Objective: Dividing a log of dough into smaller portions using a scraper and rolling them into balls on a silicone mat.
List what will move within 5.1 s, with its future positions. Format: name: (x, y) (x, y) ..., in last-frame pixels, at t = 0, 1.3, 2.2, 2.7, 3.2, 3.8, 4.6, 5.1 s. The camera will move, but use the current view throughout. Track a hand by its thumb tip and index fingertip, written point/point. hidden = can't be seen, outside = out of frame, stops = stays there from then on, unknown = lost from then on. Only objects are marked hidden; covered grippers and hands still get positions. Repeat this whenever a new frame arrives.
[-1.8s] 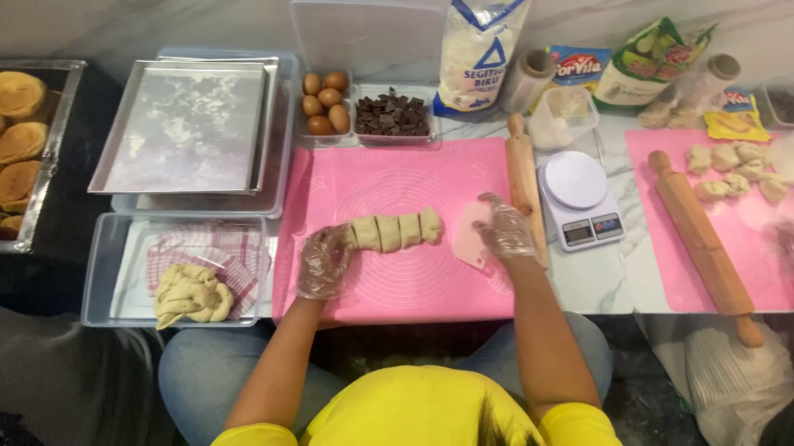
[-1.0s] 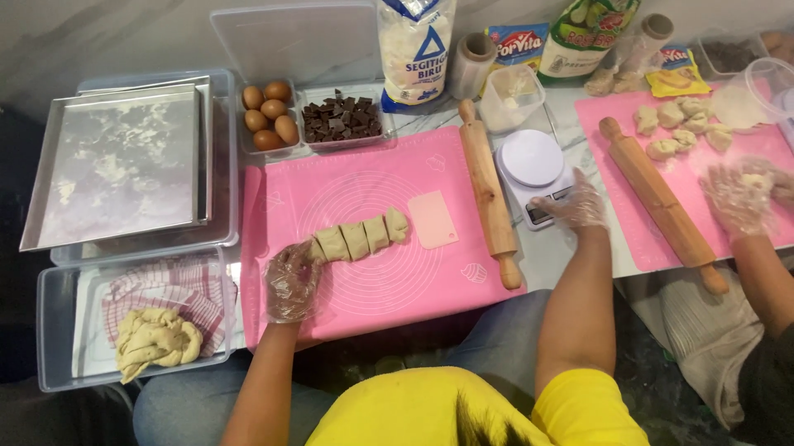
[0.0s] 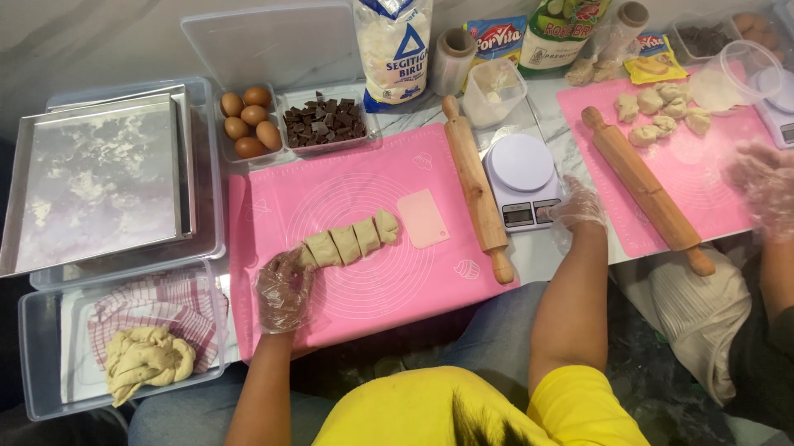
white digital kitchen scale: (524, 182) (524, 182) (522, 165) stops
rounded dough piece: (387, 225) (387, 225) (387, 225) (387, 225) (387, 225) (382, 232) (523, 148) (518, 149)
right hand: (540, 213)/(562, 175) (540, 205)/(568, 169) (536, 161)/(548, 152) (553, 188)/(571, 179) (429, 198)/(433, 180) (380, 250)/(369, 226) (521, 148)/(539, 136) (690, 170)/(684, 165)

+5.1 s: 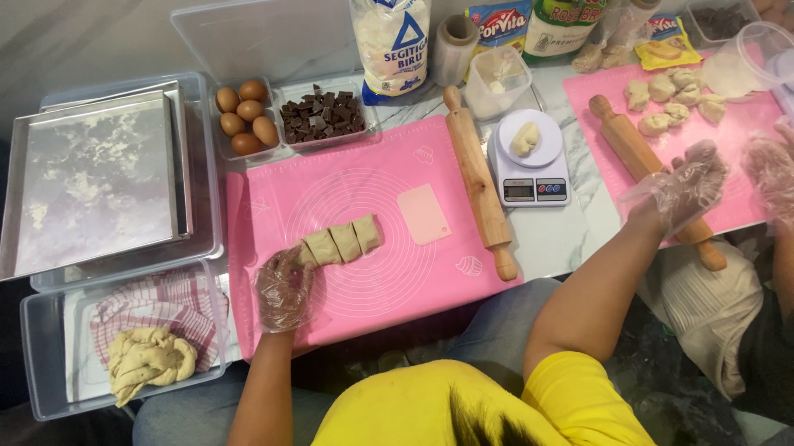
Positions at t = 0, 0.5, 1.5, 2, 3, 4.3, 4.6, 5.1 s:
pink plastic dough scraper: (423, 214) (423, 214) (416, 215) (412, 211) (405, 205) (394, 227) (389, 227) (404, 225)
dough end piece: (305, 254) (305, 254) (303, 254) (302, 264) hidden hidden hidden (390, 254)
left hand: (308, 261)/(298, 247) (310, 261)/(300, 250) (314, 270)/(301, 239) (315, 266)/(299, 253) (405, 257)/(403, 237) (398, 247)/(397, 241) (395, 247)/(391, 240) (399, 245)/(393, 248)
right hand: (705, 160)/(698, 155) (624, 143)/(646, 138) (423, 241)/(413, 192) (406, 234)/(404, 178) (408, 230)/(408, 169) (399, 240)/(402, 215) (399, 238)/(395, 212) (405, 221)/(404, 199)

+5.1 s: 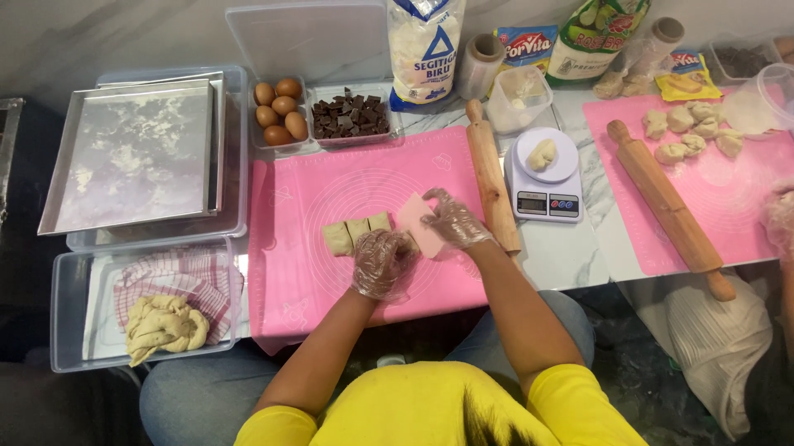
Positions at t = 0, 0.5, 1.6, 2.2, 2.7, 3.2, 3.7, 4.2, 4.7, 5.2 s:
pink plastic dough scraper: (419, 224) (420, 218) (436, 197) (436, 203) (457, 204) stops
small dough sliver: hidden (421, 215) (421, 215) (421, 215) (424, 209) (453, 188) (486, 165) (546, 141) hidden hidden
right hand: (421, 219)/(421, 199) (429, 218)/(423, 192) (431, 199)/(442, 164) (439, 207)/(434, 178) (421, 239)/(420, 216) (432, 232)/(420, 214) (479, 179)/(487, 177) (536, 152)/(537, 151) (684, 186)/(675, 152) (729, 226)/(717, 201)

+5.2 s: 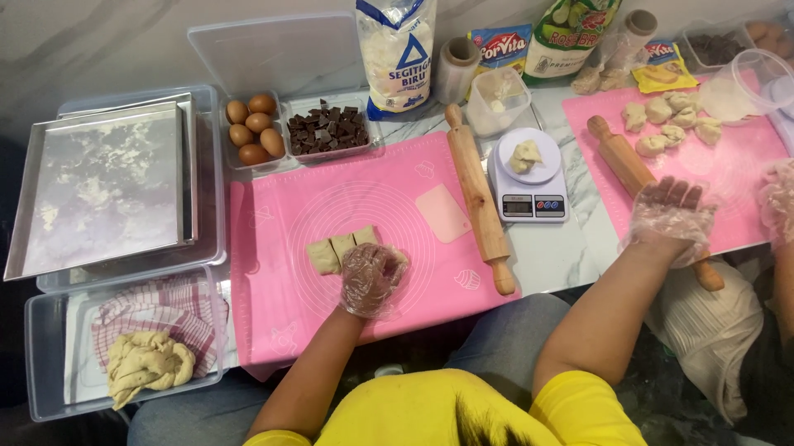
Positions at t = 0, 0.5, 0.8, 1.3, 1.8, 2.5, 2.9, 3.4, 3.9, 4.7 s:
right hand: (713, 218)/(699, 193) (660, 190)/(646, 167) (639, 166)/(638, 178) (540, 173)/(553, 159) (545, 203)/(553, 196) (544, 195)/(549, 194) (508, 158)/(534, 132) (544, 152)/(557, 143) (553, 155)/(561, 150) (518, 162)/(525, 140)

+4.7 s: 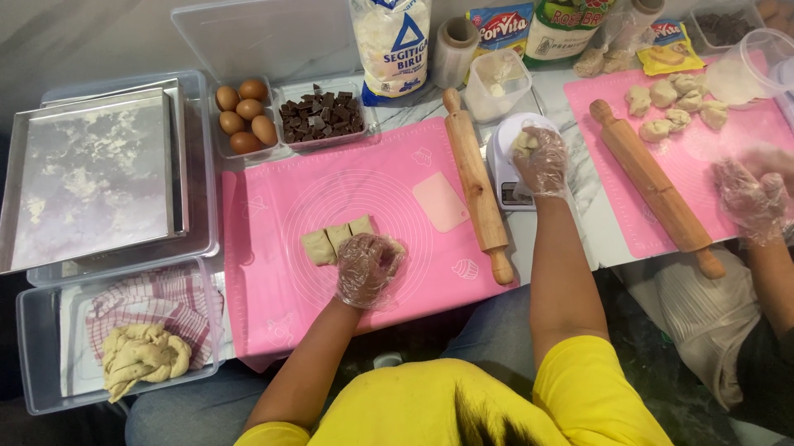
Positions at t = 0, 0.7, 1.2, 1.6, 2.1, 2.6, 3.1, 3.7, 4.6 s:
rounded dough piece: (525, 145) (630, 164) (602, 162) (595, 165) (565, 179) (560, 179) (559, 178) (572, 170) (548, 164)
right hand: (518, 150)/(525, 126) (646, 150)/(640, 150) (601, 141)/(618, 138) (594, 151)/(611, 139) (541, 194)/(547, 185) (539, 199)/(539, 188) (543, 194)/(542, 184) (618, 131)/(588, 153) (545, 147)/(552, 140)

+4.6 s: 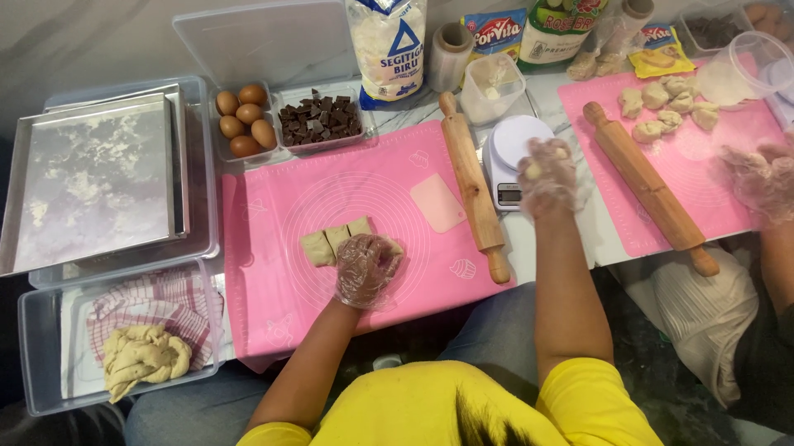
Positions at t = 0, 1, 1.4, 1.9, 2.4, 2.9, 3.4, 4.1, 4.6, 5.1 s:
rounded dough piece: (542, 165) (397, 231) (386, 235) (388, 237) (361, 235) (384, 240) (523, 144) (535, 145) stops
tiny dough scrap: hidden hidden hidden (409, 210) (410, 229) stops
left hand: (396, 254)/(388, 248) (402, 242)/(395, 222) (401, 235)/(390, 224) (390, 240)/(382, 233) (334, 258)/(334, 260) (386, 249)/(377, 229) (401, 247)/(365, 215) stops
right hand: (538, 148)/(545, 141) (399, 243)/(393, 222) (388, 232)/(384, 228) (405, 203)/(401, 198) (407, 242)/(398, 217) (391, 249)/(382, 206) (529, 150)/(534, 146) (606, 137)/(616, 141) (605, 135)/(609, 142) (598, 137)/(604, 144)

